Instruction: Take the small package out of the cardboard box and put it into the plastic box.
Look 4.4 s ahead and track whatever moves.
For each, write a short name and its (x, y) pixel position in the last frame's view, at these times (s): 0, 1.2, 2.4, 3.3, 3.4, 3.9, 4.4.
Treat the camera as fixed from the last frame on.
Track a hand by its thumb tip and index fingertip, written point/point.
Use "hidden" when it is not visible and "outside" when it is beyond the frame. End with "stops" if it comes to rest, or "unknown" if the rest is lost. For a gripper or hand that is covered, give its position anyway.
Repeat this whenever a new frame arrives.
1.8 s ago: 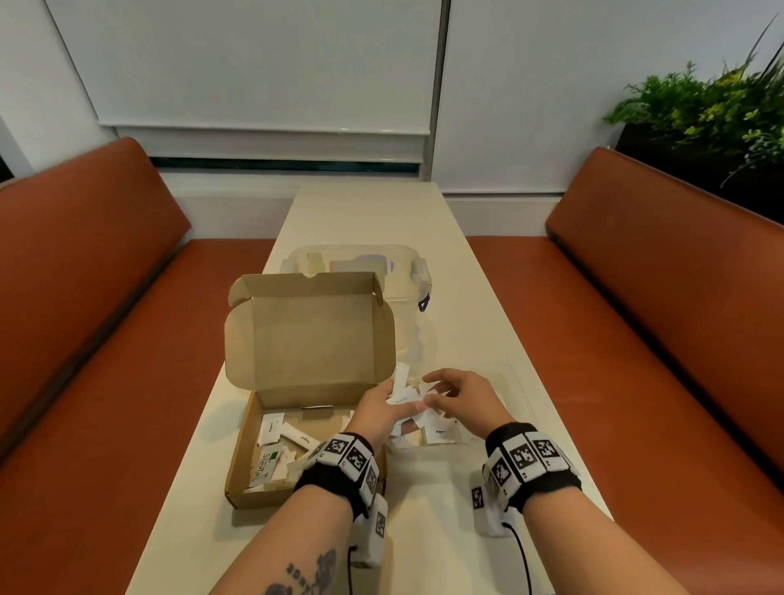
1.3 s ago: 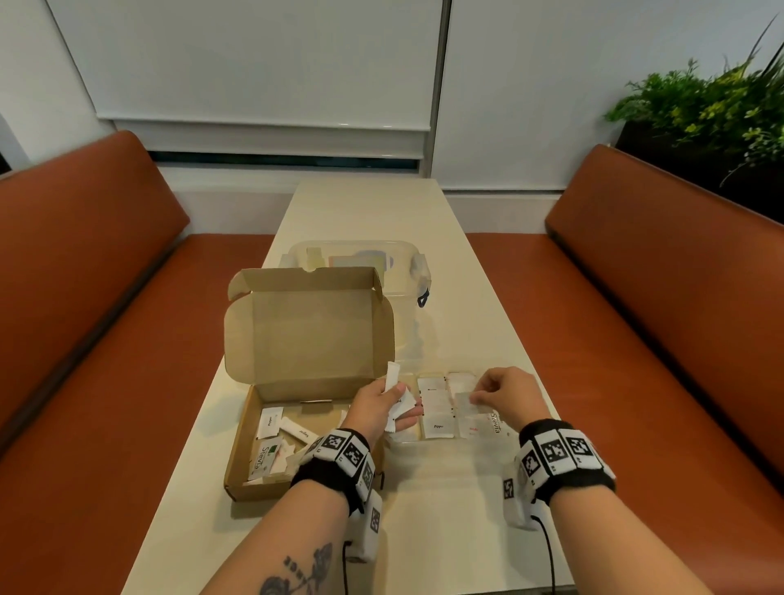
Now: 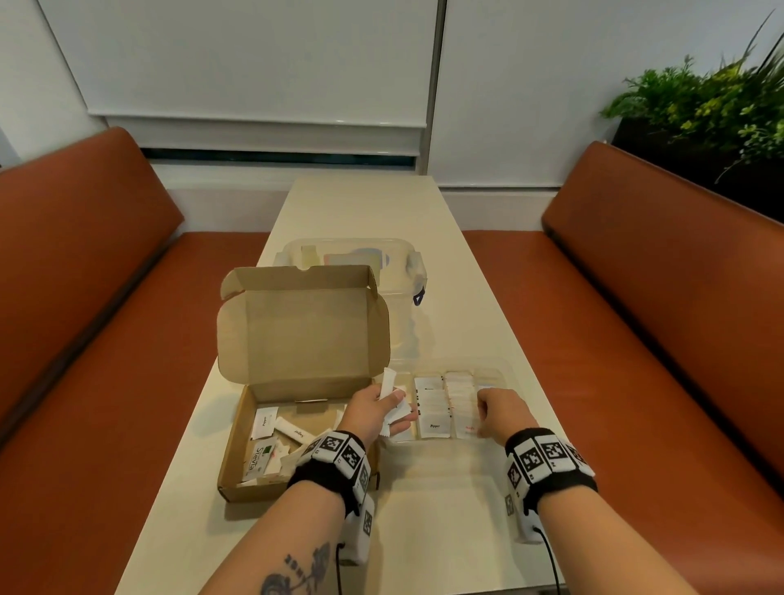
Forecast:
small white paper sachet: hidden (410, 399) (419, 389) (428, 401) (427, 403) hidden hidden
left hand: (402, 391)/(403, 390) (404, 396)/(408, 386) (412, 407)/(410, 393) (393, 395)/(394, 394) (393, 394)/(394, 395) (393, 383)/(397, 395) (394, 378)/(400, 389)
right hand: (487, 423)/(484, 418) (405, 412)/(419, 402) (427, 393)/(432, 386) (446, 409)/(441, 414) (446, 416)/(445, 417) (410, 399)/(422, 400) (408, 403)/(419, 402)

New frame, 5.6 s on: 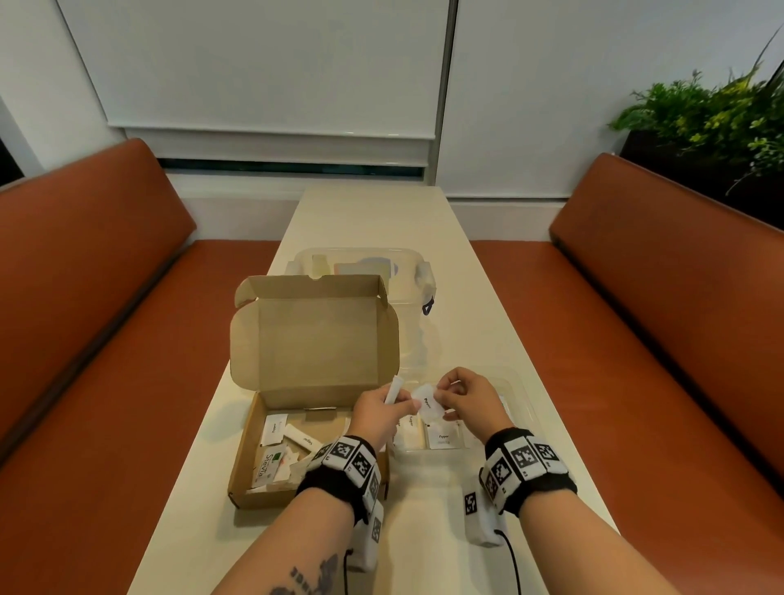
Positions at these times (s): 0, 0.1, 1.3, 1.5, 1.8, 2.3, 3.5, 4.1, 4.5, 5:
bunch of white sachets: (394, 391) (393, 392) (384, 396) (384, 396) (387, 389) (407, 395) (418, 388) (416, 407) (407, 416) hidden
left hand: (419, 402)/(412, 405) (420, 406)/(411, 408) (408, 407)/(407, 407) (408, 408)/(407, 406) (392, 382)/(405, 404) (400, 382)/(402, 378) (420, 371)/(421, 375) (384, 382)/(389, 385) (353, 384)/(360, 387) (319, 401)/(322, 402)
right hand: (437, 395)/(440, 392) (435, 396)/(435, 389) (444, 427)/(441, 431) (443, 423)/(442, 428) (444, 425)/(442, 426) (403, 414)/(419, 402) (414, 398)/(424, 402) (414, 413)/(422, 400) (419, 426)/(409, 421) (386, 396)/(387, 392)

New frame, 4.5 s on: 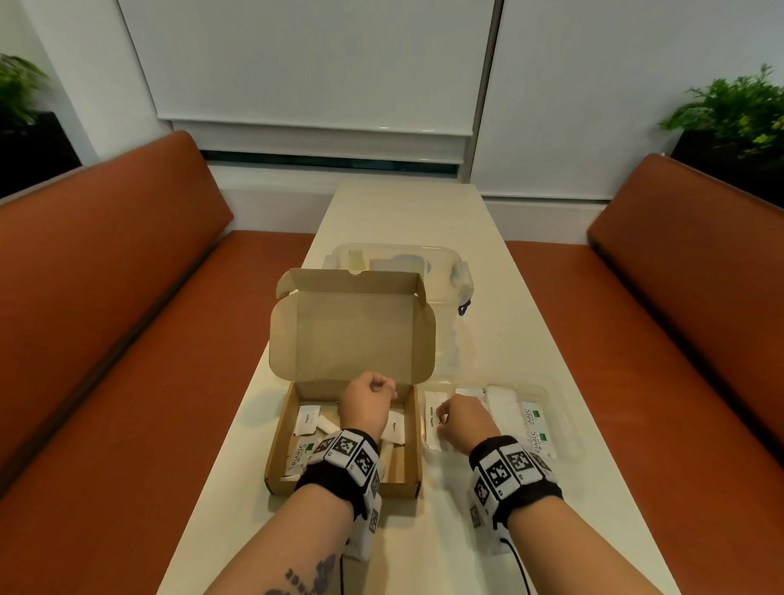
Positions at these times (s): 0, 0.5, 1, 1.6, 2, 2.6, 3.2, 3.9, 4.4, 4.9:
bunch of white stick sachets: (327, 427) (327, 427) (344, 457) (346, 437) (346, 422) (335, 397) (316, 398) (336, 399) (380, 397) (367, 398)
white stick sachet: hidden hidden hidden hidden hidden hidden hidden (418, 385) (438, 411) (432, 416)
left hand: (388, 381)/(395, 384) (353, 395)/(355, 397) (345, 473)/(351, 431) (347, 462)/(347, 459) (362, 421)/(361, 410) (350, 382)/(350, 375) (329, 377)/(326, 373) (351, 384)/(352, 381) (379, 384)/(380, 378) (370, 385)/(369, 378)
right hand: (451, 428)/(440, 421) (420, 395)/(421, 391) (368, 437)/(366, 430) (374, 436)/(371, 427) (384, 417)/(379, 408) (359, 420)/(365, 400) (368, 461)/(366, 447) (428, 395)/(423, 406) (452, 404)/(444, 406) (442, 421)/(432, 397)

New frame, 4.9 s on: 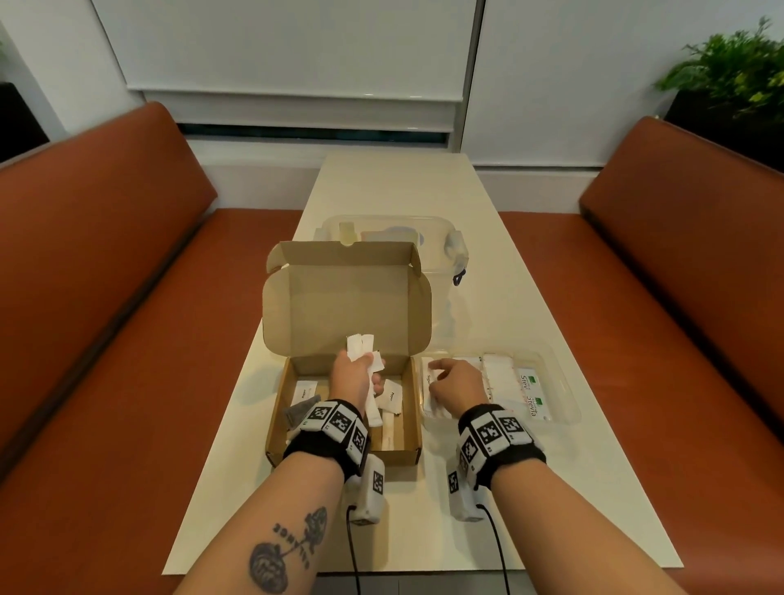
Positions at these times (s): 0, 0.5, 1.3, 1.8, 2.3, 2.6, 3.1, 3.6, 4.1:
bunch of white stick sachets: (366, 366) (368, 366) (377, 365) (399, 367) (416, 366) (425, 378) (419, 377) stops
small white paper sachet: hidden hidden hidden (413, 366) (445, 370) (491, 384) (475, 395) (468, 395) (467, 394)
left hand: (367, 358)/(366, 351) (367, 358)/(366, 351) (386, 361)/(383, 352) (405, 355)/(409, 354) (431, 356)/(430, 355) (426, 355)/(434, 362) (417, 358)/(426, 363) stops
right hand: (440, 389)/(429, 368) (438, 399)/(429, 369) (422, 361)/(425, 369) (420, 365)/(421, 365) (442, 373)/(445, 368) (488, 391)/(490, 391) (473, 400)/(475, 395) (485, 404)/(476, 404) (480, 397)/(480, 399)

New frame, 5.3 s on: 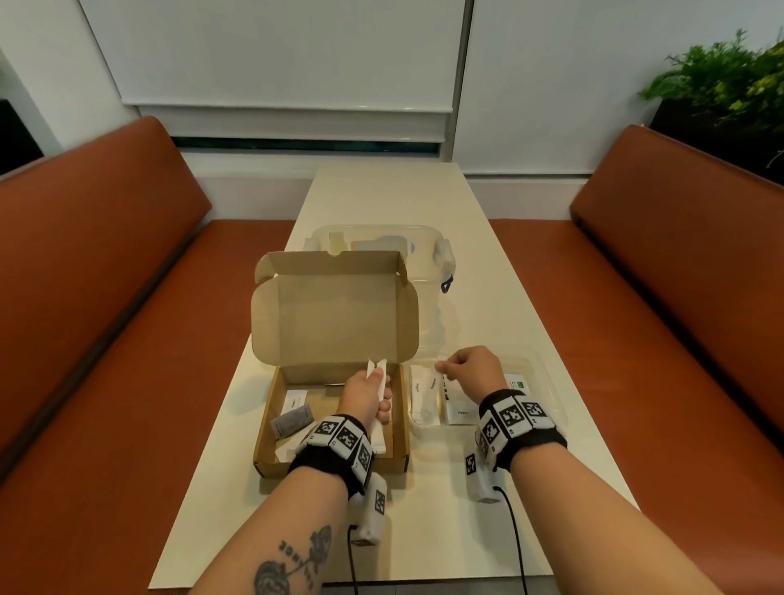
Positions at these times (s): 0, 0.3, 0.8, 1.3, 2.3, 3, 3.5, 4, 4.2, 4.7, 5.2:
bunch of white stick sachets: (379, 386) (375, 383) (374, 385) (375, 385) (371, 372) (371, 381) (367, 382) (367, 380) (369, 378) stops
white stick sachet: (436, 378) (430, 396) (426, 403) (423, 395) hidden hidden hidden hidden hidden hidden hidden
white stick sachet: hidden hidden hidden hidden (396, 398) (439, 388) (433, 390) (433, 385) (439, 371) (435, 386) (433, 390)
left hand: (378, 369)/(388, 380) (376, 363)/(386, 375) (374, 366)/(383, 376) (375, 368)/(386, 377) (367, 366)/(372, 364) (367, 371)/(368, 368) (364, 370)/(366, 368) (364, 370)/(367, 366) (365, 369)/(370, 367) (372, 367)/(378, 366) (369, 368)/(377, 368)
right hand: (437, 362)/(445, 374) (431, 384)/(432, 389) (426, 410)/(430, 399) (439, 398)/(426, 378) (399, 407)/(403, 400) (442, 387)/(444, 395) (438, 388)/(435, 378) (437, 386)/(441, 375) (449, 378)/(449, 375) (452, 385)/(439, 386) (451, 387)/(437, 388)

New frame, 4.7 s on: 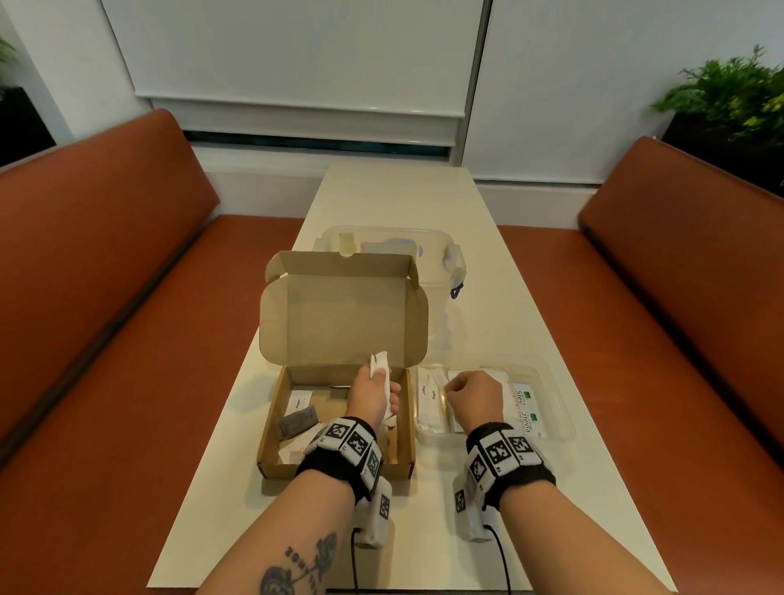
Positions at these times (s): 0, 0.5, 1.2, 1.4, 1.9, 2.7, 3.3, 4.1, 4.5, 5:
bunch of white stick sachets: (381, 378) (380, 380) (387, 384) (389, 376) (381, 363) (377, 362) (378, 360) (443, 397) (441, 394) hidden
white stick sachet: hidden hidden hidden (400, 383) (403, 378) (454, 391) (442, 397) hidden hidden hidden
left hand: (379, 371)/(385, 370) (376, 372)/(384, 372) (386, 370)/(391, 368) (391, 366)/(399, 367) (393, 357)/(400, 370) (388, 358)/(397, 369) (383, 359)/(401, 371) (388, 352)/(404, 364) (368, 355)/(387, 368) (355, 358)/(369, 369)
right hand: (459, 392)/(445, 393) (458, 394)/(444, 395) (441, 381)/(436, 379) (404, 375)/(410, 380) (408, 389)/(411, 388) (467, 386)/(459, 384) (448, 392)/(444, 382) (440, 403)/(447, 398) (444, 393)/(442, 385) (395, 387)/(396, 394)

